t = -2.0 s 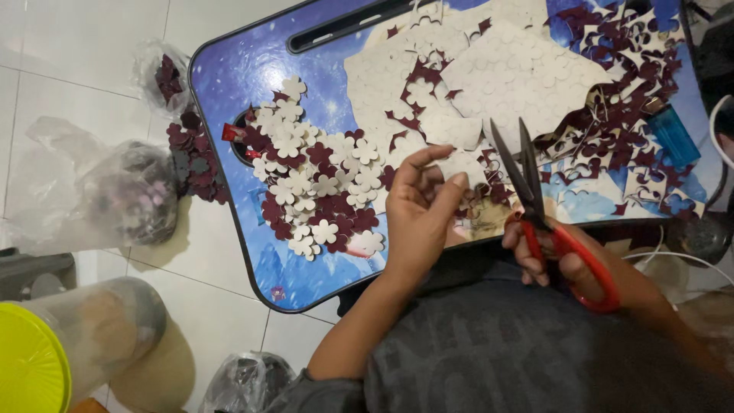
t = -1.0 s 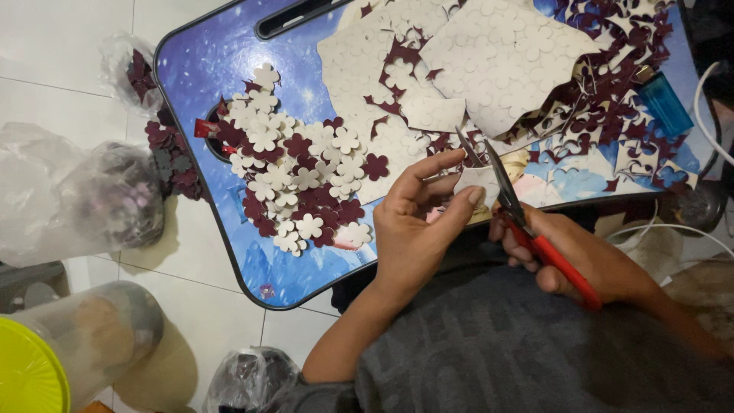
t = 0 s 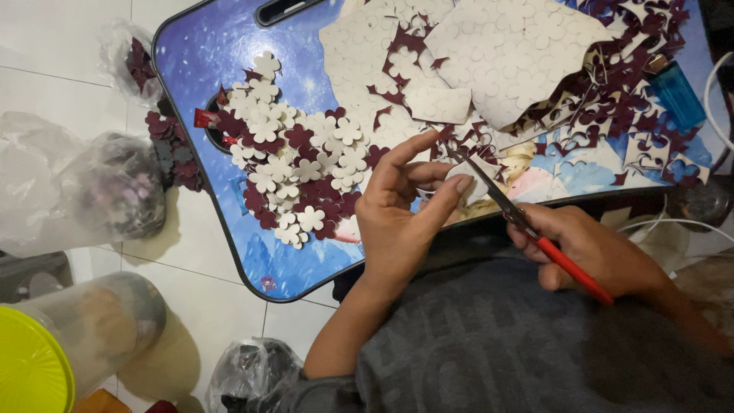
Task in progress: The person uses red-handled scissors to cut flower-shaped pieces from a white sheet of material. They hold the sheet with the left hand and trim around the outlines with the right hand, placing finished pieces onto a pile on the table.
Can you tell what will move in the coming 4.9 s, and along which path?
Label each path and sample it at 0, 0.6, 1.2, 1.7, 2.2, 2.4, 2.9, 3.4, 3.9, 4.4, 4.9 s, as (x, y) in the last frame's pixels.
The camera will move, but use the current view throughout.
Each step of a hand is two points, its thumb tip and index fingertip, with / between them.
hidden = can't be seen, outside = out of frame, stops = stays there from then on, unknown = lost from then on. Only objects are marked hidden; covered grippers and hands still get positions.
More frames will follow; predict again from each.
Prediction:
red-handled scissors: (523, 224) (521, 224) (523, 215) (521, 213) (523, 215) (522, 217) (515, 220) (516, 222) (504, 205) (508, 210) (505, 214)
small white piece with flower outline: (470, 181) (466, 182) (494, 189) (494, 188) (495, 195) (493, 194) (473, 193) (458, 192) (459, 164) (467, 184) (457, 174)
left hand: (461, 182)/(433, 136) (459, 185)/(439, 150) (499, 201)/(484, 179) (500, 198)/(487, 180) (493, 195)/(484, 176) (491, 196)/(480, 171) (467, 192)/(455, 162) (446, 189)/(433, 160) (461, 169)/(445, 145) (469, 186)/(455, 166) (456, 182)/(440, 158)
right hand: (543, 278)/(524, 247) (529, 272)/(511, 241) (561, 268)/(501, 238) (552, 267)/(508, 240) (552, 275)/(493, 215) (555, 271)/(493, 218) (505, 242)/(507, 246) (525, 272)/(519, 247) (519, 261)/(500, 237) (538, 266)/(479, 223) (543, 270)/(497, 240)

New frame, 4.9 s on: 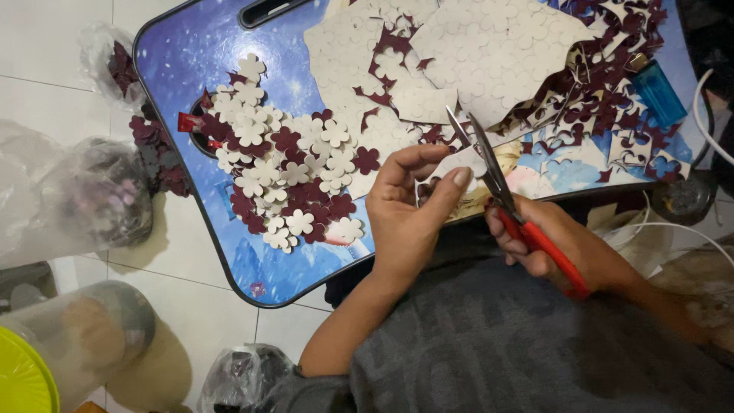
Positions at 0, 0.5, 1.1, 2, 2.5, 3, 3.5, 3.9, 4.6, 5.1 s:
small white piece with flower outline: (460, 169) (443, 169) (455, 179) (444, 173) (441, 167) (471, 181) (482, 179) (477, 177) (476, 192) (459, 189)
left hand: (459, 176)/(443, 152) (440, 170)/(419, 144) (470, 190)/(436, 137) (446, 181)/(407, 129) (434, 172)/(400, 127) (473, 189)/(467, 168) (476, 186)/(475, 188) (469, 178)/(464, 163) (471, 191)/(463, 166) (453, 187)/(438, 156)
right hand: (549, 261)/(499, 235) (531, 266)/(501, 240) (538, 265)/(486, 230) (533, 271)/(510, 246) (527, 275)/(517, 248) (543, 262)/(482, 231) (543, 261)/(492, 236) (532, 262)/(492, 233) (549, 267)/(491, 234) (546, 267)/(499, 242)

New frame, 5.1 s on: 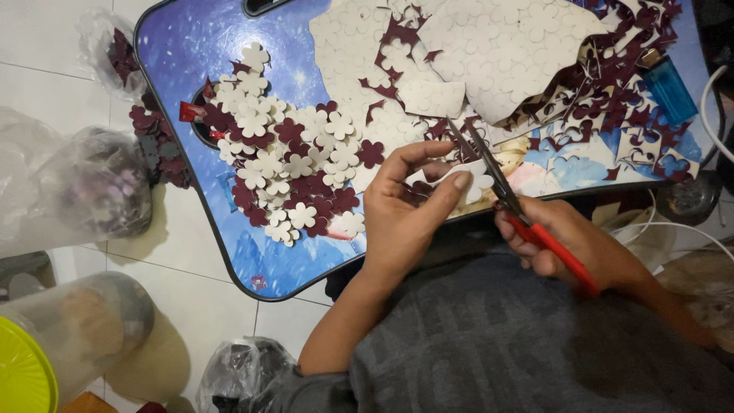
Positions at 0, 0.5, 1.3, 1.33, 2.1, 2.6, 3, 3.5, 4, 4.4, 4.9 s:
red-handled scissors: (517, 211) (517, 213) (518, 213) (518, 213) (531, 192) (518, 206) (519, 207) (519, 208) (510, 213) stops
small white piece with flower outline: (468, 181) (454, 175) (455, 176) (455, 176) (481, 130) (475, 154) (475, 157) (469, 153) (462, 153) stops
left hand: (463, 179)/(448, 148) (451, 167)/(419, 123) (455, 175)/(419, 120) (454, 175)/(418, 120) (472, 175)/(457, 182) (476, 170)/(459, 147) (478, 175)/(463, 149) (469, 172)/(455, 143) (450, 163)/(434, 135) (439, 160)/(420, 134) (452, 168)/(431, 136)
right hand: (553, 261)/(505, 237) (542, 263)/(514, 239) (550, 266)/(510, 241) (550, 266)/(510, 241) (532, 244)/(515, 224) (553, 258)/(489, 217) (552, 259)/(491, 218) (554, 263)/(506, 234) (535, 268)/(509, 240) (528, 272)/(511, 242) (533, 267)/(500, 235)

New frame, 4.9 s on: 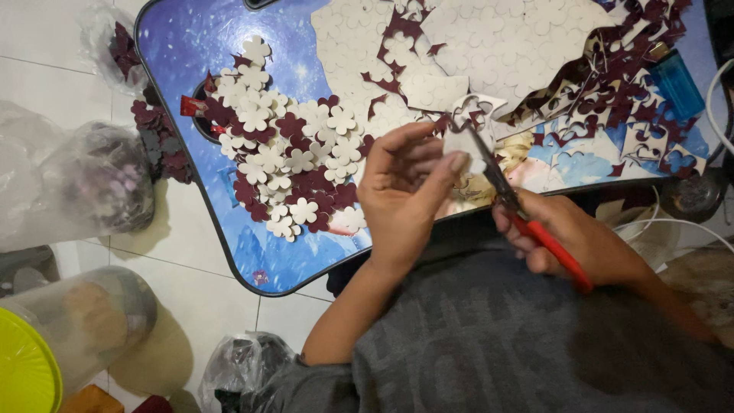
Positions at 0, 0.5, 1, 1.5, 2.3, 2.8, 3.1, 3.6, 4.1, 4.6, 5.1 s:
red-handled scissors: (514, 208) (517, 197) (516, 196) (512, 197) (513, 200) (511, 204) (512, 205) (514, 216) (535, 206) (532, 212) (538, 207)
small white piece with flower outline: (466, 150) (490, 161) (490, 161) (482, 161) (478, 165) (457, 159) (434, 149) (416, 136) (486, 160) (478, 156) (494, 170)
left hand: (455, 163)/(435, 131) (493, 176)/(472, 156) (495, 176)/(474, 158) (473, 163)/(460, 143) (474, 167)/(448, 132) (456, 160)/(440, 129) (431, 143)/(426, 117) (415, 148)/(397, 114) (481, 172)/(469, 141) (472, 170)/(458, 141) (488, 181)/(478, 152)
right hand: (537, 263)/(503, 231) (551, 248)/(484, 210) (542, 245)/(489, 208) (538, 249)/(491, 219) (547, 251)/(498, 224) (519, 257)/(513, 230) (529, 259)/(494, 224) (534, 273)/(500, 237) (564, 262)/(498, 214) (553, 274)/(498, 210) (569, 267)/(502, 211)

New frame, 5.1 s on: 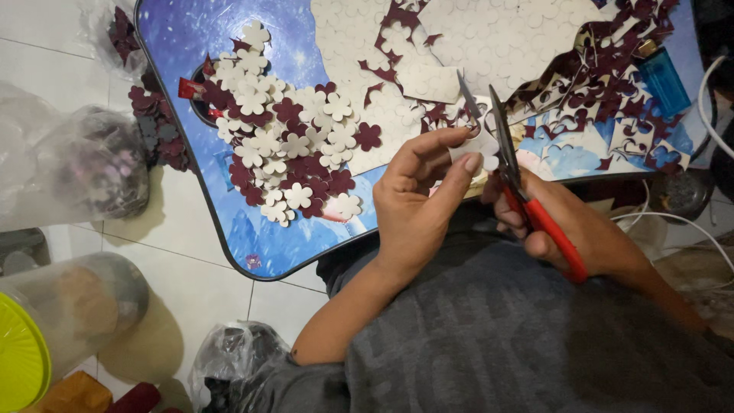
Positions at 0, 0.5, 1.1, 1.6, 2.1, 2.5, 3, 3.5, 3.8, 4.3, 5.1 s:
red-handled scissors: (517, 189) (518, 192) (515, 197) (514, 197) (515, 199) (511, 199) (512, 200) (514, 206) (514, 209) (509, 212) (507, 206)
small white piece with flower outline: (476, 151) (476, 153) (463, 149) (470, 154) (470, 157) (463, 149) (470, 151) (464, 154) (458, 157) (458, 154) (468, 164)
left hand: (469, 163)/(461, 134) (472, 165)/(464, 134) (457, 155)/(446, 113) (477, 165)/(449, 114) (479, 169)/(455, 116) (468, 165)/(438, 111) (466, 165)/(434, 112) (460, 164)/(422, 105) (449, 164)/(410, 104) (437, 157)/(398, 103) (461, 169)/(434, 124)
right hand: (542, 243)/(486, 197) (545, 244)/(495, 209) (519, 250)/(503, 217) (534, 252)/(487, 204) (536, 254)/(487, 202) (527, 257)/(497, 217) (525, 260)/(487, 207) (537, 260)/(503, 225) (531, 261)/(511, 232) (528, 265)/(515, 237) (534, 256)/(480, 217)

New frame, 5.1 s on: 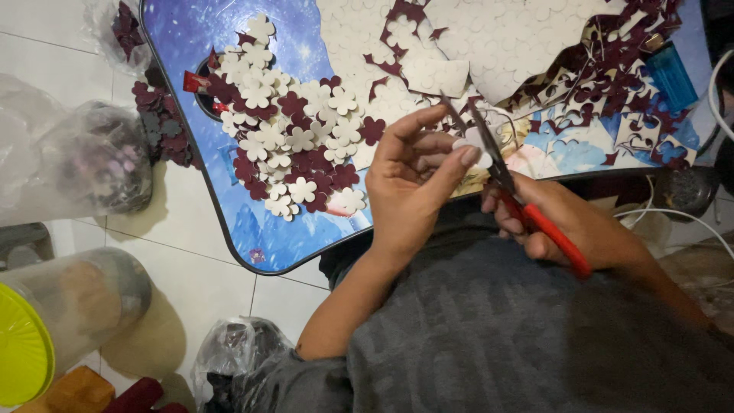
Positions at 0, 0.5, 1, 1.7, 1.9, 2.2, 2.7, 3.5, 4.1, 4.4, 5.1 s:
small white piece with flower outline: (474, 151) (485, 148) (493, 153) (495, 161) (494, 168) (484, 170) (471, 165) (484, 164) (469, 165) (460, 165) (470, 155)
left hand: (467, 157)/(440, 111) (483, 162)/(472, 144) (482, 162)/(471, 149) (485, 161)/(473, 137) (485, 165)/(469, 134) (475, 165)/(454, 121) (457, 160)/(437, 119) (470, 164)/(457, 147) (452, 160)/(438, 132) (444, 156)/(430, 130) (472, 165)/(446, 117)
right hand: (541, 243)/(485, 208) (550, 239)/(480, 193) (547, 240)/(489, 198) (538, 240)/(492, 191) (548, 241)/(484, 188) (548, 248)/(494, 208) (537, 248)/(511, 222) (527, 246)/(494, 205) (537, 252)/(513, 224) (534, 252)/(519, 227) (530, 249)/(500, 206)

